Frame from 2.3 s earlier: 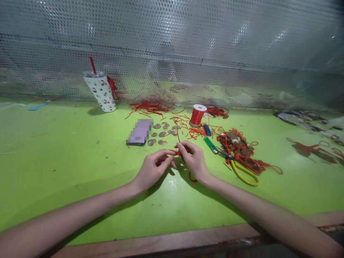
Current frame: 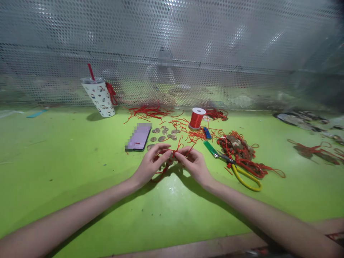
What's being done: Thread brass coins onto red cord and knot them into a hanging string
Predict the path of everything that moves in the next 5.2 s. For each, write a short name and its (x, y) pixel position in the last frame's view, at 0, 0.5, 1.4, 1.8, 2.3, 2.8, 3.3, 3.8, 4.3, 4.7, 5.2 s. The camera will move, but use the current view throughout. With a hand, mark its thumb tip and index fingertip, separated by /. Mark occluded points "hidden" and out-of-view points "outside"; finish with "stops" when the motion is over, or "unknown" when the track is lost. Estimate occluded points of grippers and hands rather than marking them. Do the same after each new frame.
red cord string with brass coins: (171, 161) (174, 160) (170, 160) (170, 160) (167, 163) (166, 160) (164, 159) (166, 160) (169, 162) (172, 163) (171, 164)
left hand: (170, 151)/(170, 147) (172, 155)/(174, 153) (180, 162)/(183, 158) (179, 168)/(185, 157) (177, 155)/(174, 161) (173, 148)/(175, 157) (169, 146)/(174, 150) (172, 148)/(174, 157) (175, 151)/(174, 164) (177, 155)/(173, 168) (176, 154)/(176, 168)
right hand: (175, 154)/(176, 156) (176, 153)/(176, 156) (174, 156)/(173, 158) (174, 156)/(173, 158) (176, 155)/(177, 155) (176, 156)/(175, 155) (175, 158)/(175, 157) (178, 158)/(177, 158) (178, 154)/(175, 154) (176, 154)/(180, 165) (175, 157)/(178, 164)

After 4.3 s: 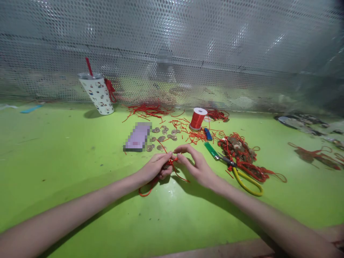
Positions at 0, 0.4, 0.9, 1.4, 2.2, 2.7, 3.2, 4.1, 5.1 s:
left hand: (175, 152)/(174, 165) (177, 156)/(173, 170) (176, 155)/(175, 170) (178, 160)/(173, 164) (177, 159)/(171, 167) (176, 157)/(170, 165) (176, 157)/(170, 164) (180, 162)/(173, 166) (178, 161)/(173, 164)
right hand: (178, 155)/(175, 155) (176, 156)/(180, 167) (175, 159)/(178, 165) (176, 156)/(179, 161) (176, 155)/(180, 161) (172, 168)/(173, 173) (171, 171)/(172, 177) (178, 158)/(181, 160) (172, 156)/(171, 160)

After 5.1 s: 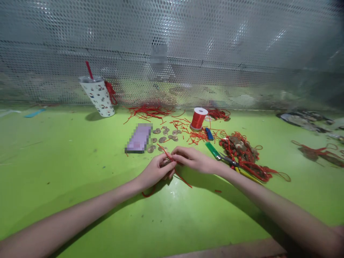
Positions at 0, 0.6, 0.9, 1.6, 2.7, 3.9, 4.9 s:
left hand: (180, 162)/(174, 165) (182, 173)/(178, 170) (184, 174)/(181, 171) (184, 175)/(183, 172) (180, 160)/(174, 166) (176, 157)/(173, 167) (177, 157)/(171, 168)

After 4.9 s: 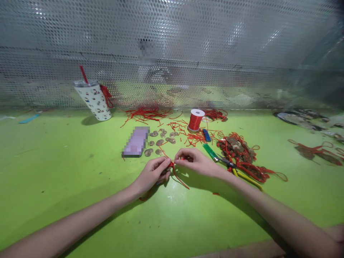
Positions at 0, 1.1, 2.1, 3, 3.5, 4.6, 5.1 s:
red cord string with brass coins: (170, 166) (168, 162) (174, 164) (174, 163) stops
left hand: (174, 161)/(169, 172) (165, 159)/(164, 160) (174, 156)/(176, 152) (170, 181)/(180, 180) (170, 175)/(178, 172) (173, 188)/(181, 182) (176, 207)/(184, 204)
right hand: (175, 163)/(175, 165) (178, 185)/(181, 187) (171, 165)/(173, 162) (169, 160)/(174, 162) (171, 151)/(174, 153) (180, 166)/(173, 166) (180, 167)/(172, 168)

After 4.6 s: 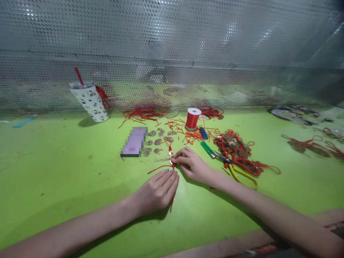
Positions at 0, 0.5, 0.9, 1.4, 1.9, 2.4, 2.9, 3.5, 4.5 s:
brass coin: hidden hidden (196, 159) (195, 159) (181, 159) (176, 158) (173, 162) (174, 168) (175, 168)
left hand: (172, 185)/(180, 179) (175, 202)/(183, 199) (178, 194)/(182, 196) (181, 180)/(184, 180) (178, 173)/(178, 173) (176, 169)/(177, 171) (175, 169)/(177, 170) (176, 170)/(175, 166) (178, 174)/(175, 170)
right hand: (179, 164)/(172, 164) (179, 164)/(171, 165) (194, 150)/(192, 150) (195, 159)/(197, 158) (181, 158)/(180, 159) (176, 157)/(175, 155) (176, 162)/(174, 159) (174, 166)/(173, 163) (173, 167)/(174, 167)

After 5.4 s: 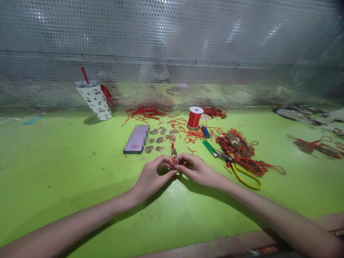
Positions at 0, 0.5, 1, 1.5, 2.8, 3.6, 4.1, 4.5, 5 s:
left hand: (178, 171)/(175, 166) (178, 171)/(176, 166) (178, 172)/(179, 166) (175, 168)/(177, 170) (173, 174)/(175, 171) (176, 180)/(178, 179) (175, 177)/(177, 177) (175, 174)/(175, 172) (175, 174)/(174, 176)
right hand: (175, 167)/(174, 169) (177, 165)/(176, 167) (180, 160)/(178, 162) (178, 167)/(178, 169) (176, 167)/(179, 177) (178, 167)/(177, 160) (178, 164)/(179, 165) (177, 165)/(180, 169) (176, 166)/(180, 171)

